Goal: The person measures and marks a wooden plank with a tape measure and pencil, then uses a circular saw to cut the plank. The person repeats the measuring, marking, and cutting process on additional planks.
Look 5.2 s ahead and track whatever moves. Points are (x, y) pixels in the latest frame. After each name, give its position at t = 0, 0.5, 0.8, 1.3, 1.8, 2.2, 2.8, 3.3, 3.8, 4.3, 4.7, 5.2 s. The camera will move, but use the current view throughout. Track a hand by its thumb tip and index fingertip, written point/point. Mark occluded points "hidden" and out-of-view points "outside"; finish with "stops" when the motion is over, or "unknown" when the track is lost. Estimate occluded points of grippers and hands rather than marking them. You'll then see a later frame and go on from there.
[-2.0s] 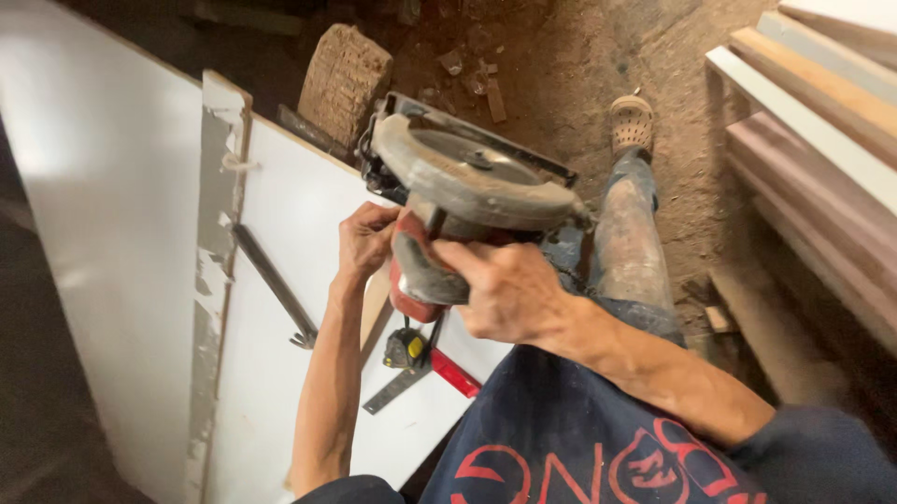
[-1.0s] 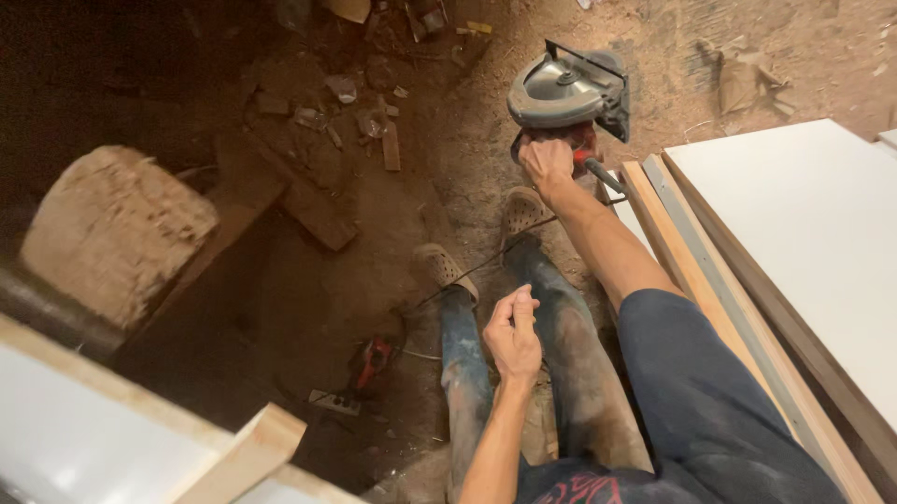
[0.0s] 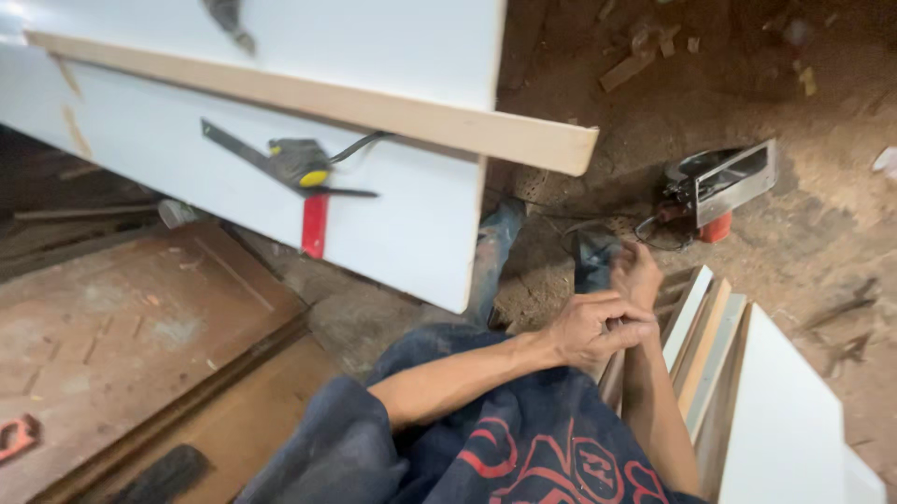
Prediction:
yellow and black tape measure: (299, 162) (323, 190) (375, 188) (372, 265) (471, 286) (489, 249) (458, 236) (433, 230) (413, 191) (417, 203) (682, 264) (751, 284)
long wooden plank: (315, 98) (315, 98) (315, 98) (315, 98) (315, 98) (315, 98) (315, 98) (315, 98) (315, 98) (375, 158) (406, 155) (418, 156)
left hand: (643, 330)/(647, 316) (357, 204)/(304, 155) (401, 212)/(379, 152) (367, 247)/(388, 208) (265, 196)/(258, 187) (393, 169)/(415, 168) (367, 149)/(388, 156) (364, 156)/(386, 167) (366, 164)/(358, 159) (376, 168)/(384, 152) (374, 168)/(383, 155) (369, 164)/(381, 155)
right hand: (623, 259)/(627, 242) (532, 257)/(539, 242) (425, 246)/(433, 214) (368, 298)/(394, 234) (477, 278)/(500, 267) (469, 251)/(509, 244) (429, 230)/(466, 229) (393, 219)/(425, 224) (400, 182)/(438, 173) (404, 191)/(433, 185) (645, 251)/(697, 252) (732, 262)/(772, 265)

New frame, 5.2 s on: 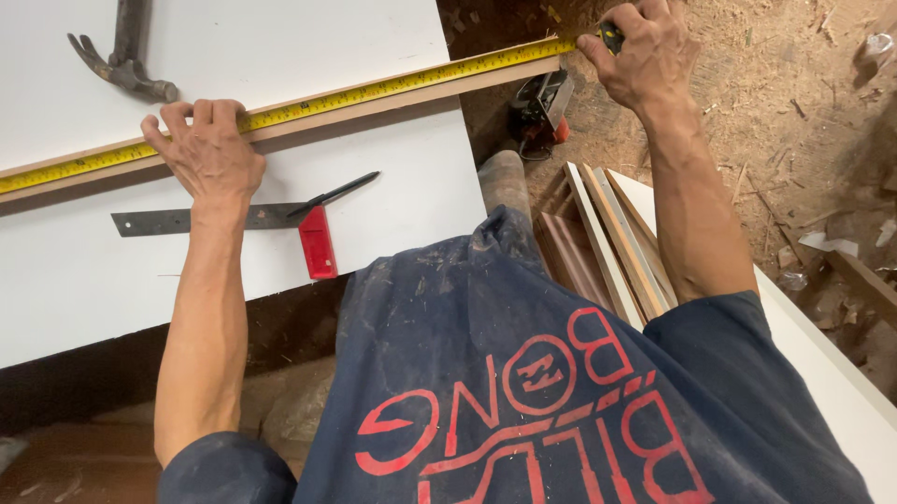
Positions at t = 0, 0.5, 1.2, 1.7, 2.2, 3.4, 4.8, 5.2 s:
yellow and black tape measure: (611, 36) (608, 41) (603, 39) (601, 35) (597, 43) (585, 43) (392, 150) (380, 170)
long wooden plank: (273, 120) (275, 120) (261, 116) (253, 112) (275, 106) (290, 105) (178, 124) (148, 175)
black pen: (335, 193) (335, 193) (335, 193) hidden hidden hidden (351, 169) (320, 159)
left hand: (227, 142)/(236, 123) (223, 139)/(235, 122) (219, 133)/(229, 113) (395, 125)/(364, 62) (383, 93)/(390, 64) (371, 99)/(382, 69) (346, 189)/(321, 143) (309, 187)/(293, 173)
right hand: (585, 46)/(609, 34) (584, 44)/(608, 36) (581, 40)/(604, 33) (579, 37)/(600, 28) (574, 52)/(598, 36) (570, 47)/(589, 27) (354, 181)/(381, 143) (374, 126)/(353, 80)

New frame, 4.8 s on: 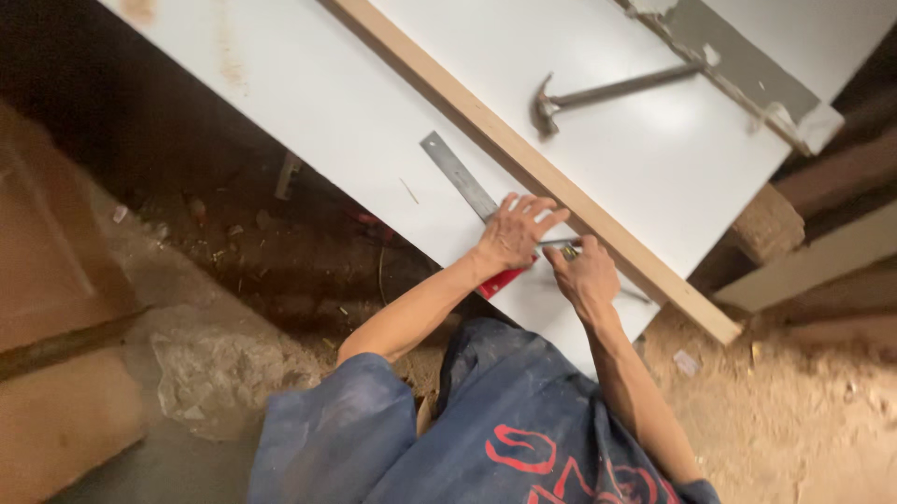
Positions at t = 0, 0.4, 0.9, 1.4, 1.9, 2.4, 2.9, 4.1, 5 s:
long wooden plank: (498, 133) (478, 142) (655, 288) outside outside outside outside stops
black pen: (556, 242) (514, 218) (497, 177) hidden hidden hidden hidden hidden (741, 133)
left hand: (534, 248)/(558, 214) (508, 225)/(508, 210) (551, 120)/(542, 127) outside outside (644, 495)/(661, 476) (632, 472)/(640, 451) (629, 465)/(633, 446) outside
right hand: (547, 249)/(576, 245) (586, 234)/(601, 204) (715, 344)/(734, 336) (781, 439)/(845, 479) outside outside outside outside outside

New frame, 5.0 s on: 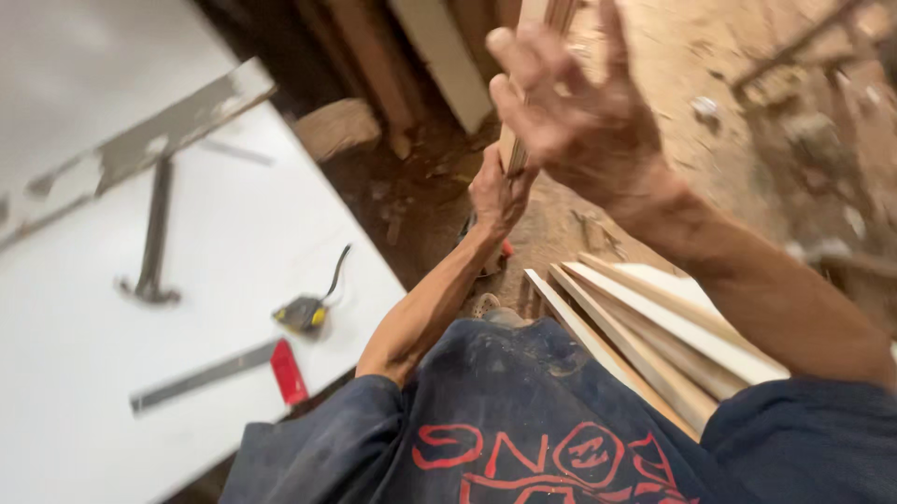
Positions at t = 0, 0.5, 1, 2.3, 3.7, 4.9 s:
long wooden plank: (526, 84) (210, 335) (163, 352) (259, 264) outside (309, 248)
left hand: (542, 153)/(510, 138) (198, 255)/(245, 256) (284, 286)/(281, 302) (292, 264)/(287, 246) (113, 444)/(42, 474) (222, 324)/(227, 303)
right hand: (513, 86)/(512, 80) (489, 279)/(494, 250) (336, 238)/(364, 236) (396, 222)/(394, 197) (260, 417)/(260, 380) (424, 191)/(444, 174)

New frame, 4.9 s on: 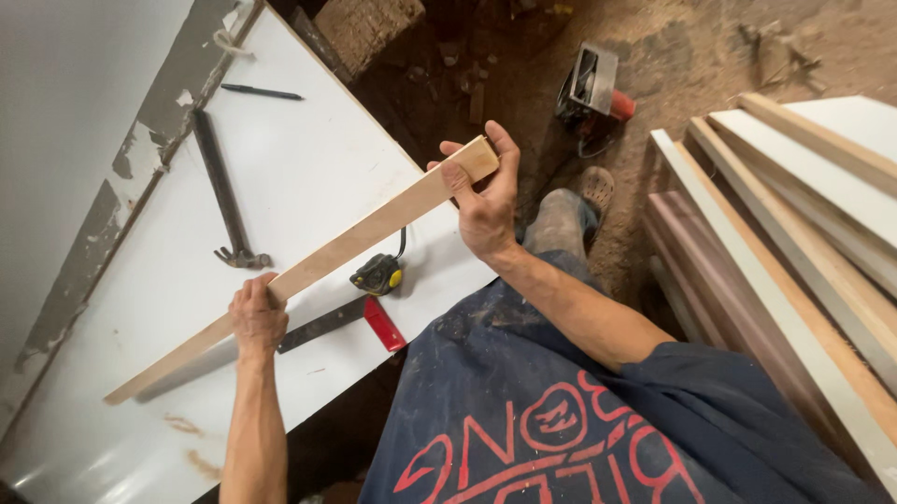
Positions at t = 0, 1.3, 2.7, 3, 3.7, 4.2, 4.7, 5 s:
yellow and black tape measure: (377, 274) (377, 274) (377, 274) (377, 274) (377, 274) (408, 270) (395, 269) (406, 259)
long wooden plank: (315, 266) (314, 248) (135, 251) (176, 226) (318, 247) (349, 247) stops
black pen: (262, 92) (262, 92) (262, 92) (262, 92) (262, 92) (262, 92) (293, 122) (344, 241)
left hand: (275, 296)/(274, 277) (270, 292)/(281, 254) unknown
right hand: (453, 170)/(484, 133) (467, 162)/(493, 132) (173, 400)/(127, 346) (242, 314)/(209, 289) (374, 220)/(369, 188) (363, 190)/(349, 163) (346, 108)/(354, 121) (396, 269)/(401, 247)

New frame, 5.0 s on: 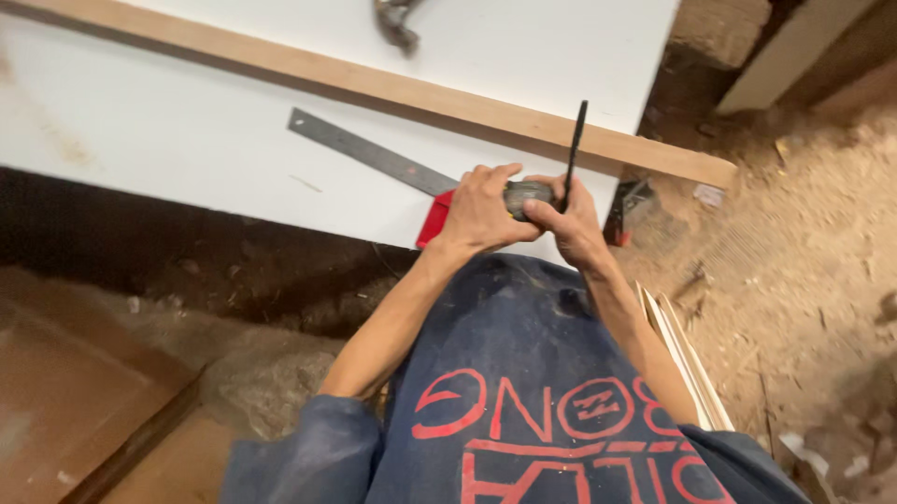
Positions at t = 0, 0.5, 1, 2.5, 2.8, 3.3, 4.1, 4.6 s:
yellow and black tape measure: (527, 199) (514, 224) (589, 202) (445, 190) (432, 182) (418, 176) (673, 212) (680, 209)
long wooden plank: (371, 84) (371, 84) (371, 84) (371, 84) (371, 84) (371, 84) (371, 84) (422, 150)
black pen: (575, 151) (527, 184) (584, 158) (393, 160) (379, 148) (409, 142) (696, 205) hidden
left hand: (539, 227)/(517, 165) (493, 207)/(496, 208) (239, 83)/(258, 82) (394, 181)/(417, 189) (400, 189)/(394, 177) (379, 171)/(385, 111) (354, 176)/(379, 125) (642, 202)/(635, 195)
right hand: (534, 203)/(546, 190) (495, 249)/(532, 225) (568, 195)/(602, 192) (416, 191)/(447, 200) (410, 181)/(438, 185) (424, 174)/(435, 174) (660, 215)/(685, 205) (666, 210)/(692, 204)

